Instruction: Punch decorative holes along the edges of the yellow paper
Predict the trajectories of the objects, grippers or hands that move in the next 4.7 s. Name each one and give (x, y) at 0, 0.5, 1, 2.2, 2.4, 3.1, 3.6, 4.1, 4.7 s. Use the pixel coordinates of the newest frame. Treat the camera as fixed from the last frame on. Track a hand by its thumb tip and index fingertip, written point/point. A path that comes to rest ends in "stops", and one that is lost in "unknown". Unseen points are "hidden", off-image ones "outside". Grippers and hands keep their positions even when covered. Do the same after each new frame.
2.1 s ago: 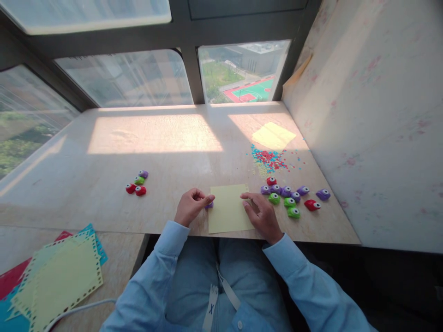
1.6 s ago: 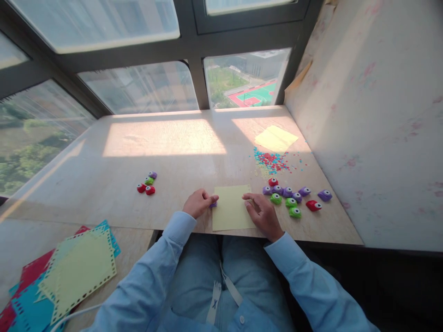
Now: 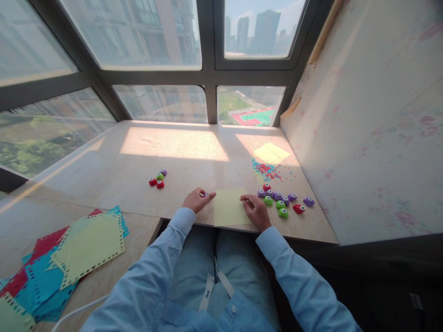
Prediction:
purple craft punch: (204, 195) (205, 190) (241, 207) (254, 198) (253, 197) (251, 196) (249, 200) stops
left hand: (213, 194)/(206, 198) (211, 191)/(206, 190) (243, 212)/(241, 208) (237, 210)/(234, 198) (238, 211)/(234, 198) (238, 213)/(235, 199) stops
right hand: (245, 201)/(240, 200) (246, 203)/(244, 202) (244, 210)/(244, 206) (259, 200)/(250, 197) (257, 199)/(249, 196) (257, 197)/(247, 195) (252, 202)/(247, 198) stops

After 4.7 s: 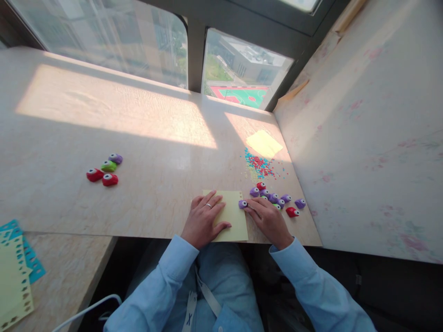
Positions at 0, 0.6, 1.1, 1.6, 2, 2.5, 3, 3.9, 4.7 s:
purple craft punch: (243, 205) (243, 205) (242, 204) (243, 204) (243, 204) (257, 201) stops
left hand: (230, 224)/(227, 206) (231, 224)/(227, 205) (230, 224)/(227, 207) (229, 221)/(226, 208) (229, 220)/(226, 208) (228, 220)/(225, 208) (185, 203)/(188, 198) (192, 204)/(193, 203) (182, 190)/(181, 195)
right hand: (248, 207)/(241, 203) (245, 198)/(250, 202) (242, 201)/(245, 200) (242, 200)/(245, 200) (244, 200)/(245, 202) (258, 195)/(260, 198) (245, 218)/(244, 220) (247, 218)/(246, 215) (247, 219)/(247, 215)

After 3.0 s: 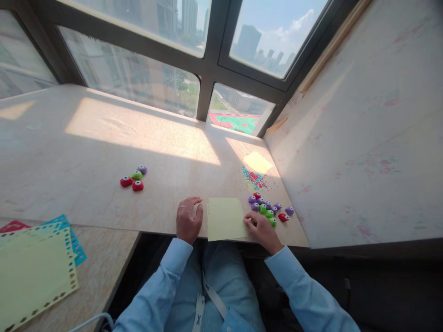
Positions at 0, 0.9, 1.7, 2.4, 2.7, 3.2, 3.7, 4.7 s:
left hand: (199, 204)/(201, 201) (203, 208)/(203, 207) (198, 194)/(196, 198) (187, 197)/(195, 198) (181, 195)/(193, 195) (184, 195)/(194, 197) (186, 195)/(196, 199) (143, 193)/(133, 184)
right hand: (246, 220)/(245, 222) (247, 220)/(246, 220) (248, 220)/(247, 219) (247, 217)/(246, 216) (205, 213)/(202, 208) (196, 208)/(190, 211) (196, 210)/(191, 213) (262, 178)/(262, 177)

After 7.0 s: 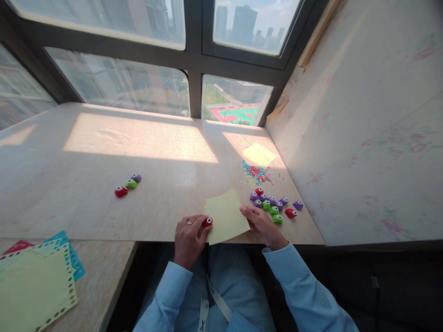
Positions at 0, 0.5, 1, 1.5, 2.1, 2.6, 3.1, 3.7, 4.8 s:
red craft punch: (208, 222) (205, 220) (205, 218) (205, 218) (205, 217) (205, 217) (206, 217) (206, 218) (208, 208)
left hand: (209, 224)/(208, 218) (206, 222)/(205, 217) (202, 221)/(205, 212) (202, 220)/(205, 211) (203, 221)/(205, 211) (202, 220)/(205, 211) (205, 220)/(207, 214) (205, 221)/(207, 215) (207, 212)/(208, 207)
right hand: (241, 208)/(239, 216) (251, 210)/(249, 210) (249, 212)/(246, 214) (249, 212)/(246, 214) (250, 212)/(247, 214) (245, 212)/(241, 214) (244, 214)/(241, 214) (244, 212)/(243, 214) (246, 209)/(245, 209)

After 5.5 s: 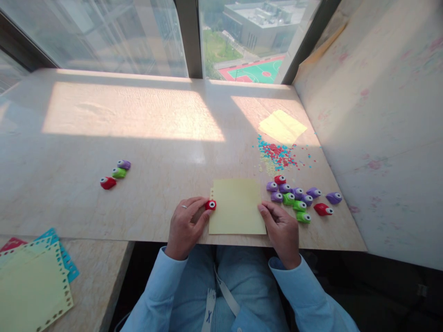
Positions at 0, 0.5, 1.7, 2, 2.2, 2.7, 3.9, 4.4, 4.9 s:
left hand: (209, 209)/(210, 201) (209, 209)/(210, 201) (210, 209)/(210, 202) (210, 209)/(210, 201) (210, 209)/(209, 200) (198, 192)/(202, 194) (216, 193)/(204, 200) (215, 193)/(206, 198) unknown
right hand: (260, 206)/(258, 204) (260, 207)/(258, 204) (248, 215)/(243, 206) (248, 215)/(243, 206) (251, 214)/(246, 203) (255, 213)/(250, 203) (260, 213)/(253, 208) stops

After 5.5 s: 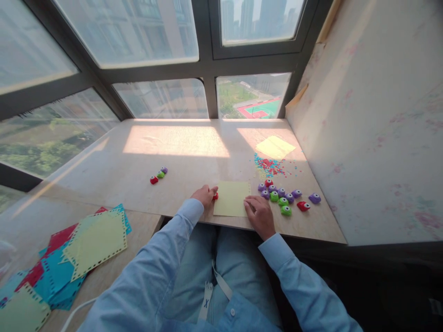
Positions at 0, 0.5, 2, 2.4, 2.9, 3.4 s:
red craft punch: (215, 196) (208, 197) (249, 203) (257, 200) (254, 194) (253, 191)
left hand: (215, 187)/(210, 195) (209, 188)/(206, 196) (241, 211)/(243, 203) (249, 207)/(246, 196) stops
right hand: (246, 202)/(243, 202) (246, 203)/(242, 204) (247, 203)/(250, 200) (260, 201)/(255, 195) (257, 197)/(251, 190) (255, 194)/(251, 187)

